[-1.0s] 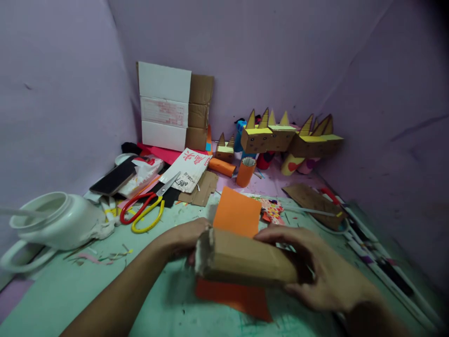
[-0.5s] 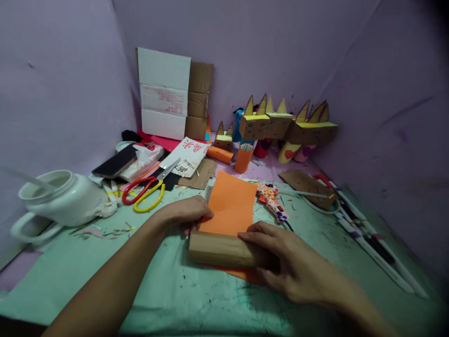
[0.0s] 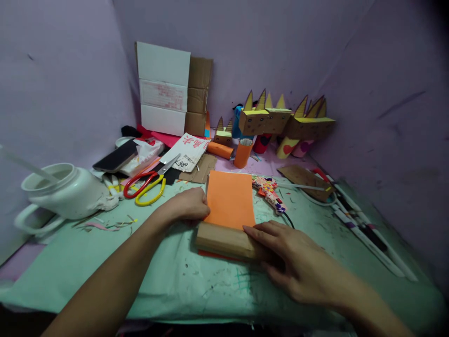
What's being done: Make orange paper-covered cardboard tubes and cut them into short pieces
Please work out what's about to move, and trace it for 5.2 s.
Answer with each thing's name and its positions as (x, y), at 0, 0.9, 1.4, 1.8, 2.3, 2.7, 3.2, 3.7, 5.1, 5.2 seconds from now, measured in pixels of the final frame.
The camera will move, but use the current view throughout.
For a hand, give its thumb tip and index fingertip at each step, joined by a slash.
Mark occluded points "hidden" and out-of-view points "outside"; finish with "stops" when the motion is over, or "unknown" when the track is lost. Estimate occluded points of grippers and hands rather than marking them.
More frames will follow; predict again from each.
long brown cardboard tube: (237, 244) (234, 240) (234, 239) (245, 242) (246, 241) (245, 241) (241, 239) (249, 248) stops
orange paper sheet: (229, 209) (229, 207) (229, 207) (229, 207) (229, 207) (229, 207) (229, 207) (239, 215) (249, 218) (249, 218)
floral patterned glue gun: (268, 191) (268, 191) (268, 191) (268, 191) (267, 187) (291, 172) (284, 178) stops
left hand: (205, 215)/(200, 220) (206, 254)/(222, 245) (199, 256)/(212, 253) (197, 255)/(211, 255) (202, 245)/(210, 252) (200, 244)/(209, 252) (199, 249)/(213, 254) (219, 260)/(227, 266) (218, 203)/(222, 190) (219, 203)/(223, 190)
right hand: (270, 263)/(242, 236) (249, 257)/(235, 234) (247, 257)/(235, 229) (273, 228)/(270, 216) (273, 197)/(279, 200) (292, 181)/(299, 184) (255, 272)/(241, 232) (264, 260)/(250, 238) (264, 259)/(243, 238) (268, 259)/(246, 239)

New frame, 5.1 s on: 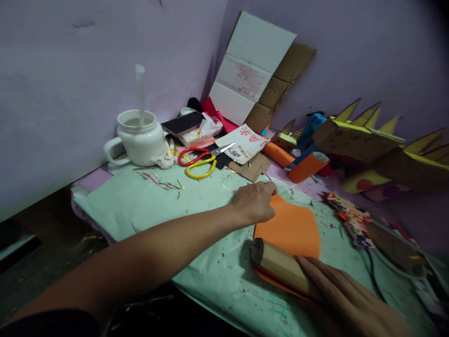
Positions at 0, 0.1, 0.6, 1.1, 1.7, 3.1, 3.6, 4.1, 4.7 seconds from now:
long brown cardboard tube: (295, 272) (294, 272) (303, 278) (304, 279) (306, 272) (338, 284) (327, 281) (325, 287) (331, 293)
orange paper sheet: (289, 236) (289, 236) (291, 241) (290, 239) (290, 233) (317, 240) (310, 238) (310, 242) (312, 244)
left hand: (266, 206)/(273, 195) (266, 206)/(274, 195) (267, 208)/(277, 196) (269, 204)/(281, 196) (268, 203)/(279, 198) (285, 266)/(266, 269) (288, 270)/(266, 272) (284, 272)/(261, 265) (288, 272)/(270, 270)
right hand: (311, 293)/(297, 258) (316, 295)/(299, 260) (328, 297)/(307, 265) (327, 294)/(303, 263) (320, 288)/(297, 256) (409, 317)/(420, 281) (385, 310)/(381, 279) (395, 325)/(378, 288) (398, 331)/(385, 296)

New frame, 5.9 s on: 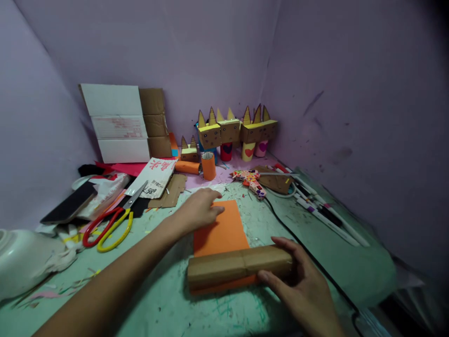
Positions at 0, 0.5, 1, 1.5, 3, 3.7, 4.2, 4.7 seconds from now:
long brown cardboard tube: (241, 267) (239, 268) (243, 265) (246, 261) (228, 273) (232, 271) (237, 270) (230, 270)
orange paper sheet: (221, 237) (220, 236) (223, 235) (211, 239) (205, 241) (227, 235) stops
left hand: (219, 208)/(219, 204) (225, 201)/(222, 203) (225, 206)/(223, 207) (188, 218)/(191, 219) (180, 223)/(183, 223) (205, 212)/(207, 204) (205, 212)/(207, 204) (208, 207)/(204, 201)
right hand: (264, 267)/(271, 241) (262, 264)/(266, 237) (265, 263)/(268, 240) (264, 261)/(268, 240) (241, 279)/(217, 256) (242, 288)/(221, 254) (248, 286)/(225, 253) (240, 281)/(217, 259)

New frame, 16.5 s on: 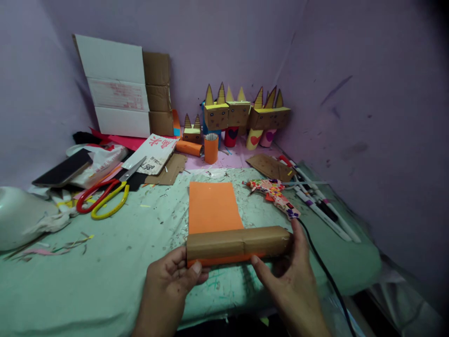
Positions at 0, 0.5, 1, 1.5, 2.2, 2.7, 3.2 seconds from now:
long brown cardboard tube: (239, 245) (239, 245) (240, 247) (238, 247) (234, 239) (229, 240) (228, 242)
left hand: (205, 260)/(205, 248) (203, 260)/(205, 249) (199, 260)/(200, 250) (190, 212)/(195, 207) (209, 191)/(208, 183) (212, 191)/(210, 191) (207, 191)/(209, 194)
right hand: (256, 248)/(293, 219) (270, 259)/(293, 228) (212, 259)/(212, 233) (215, 259)/(211, 236) (216, 251)/(211, 231) (218, 255)/(212, 231) (225, 257)/(210, 237)

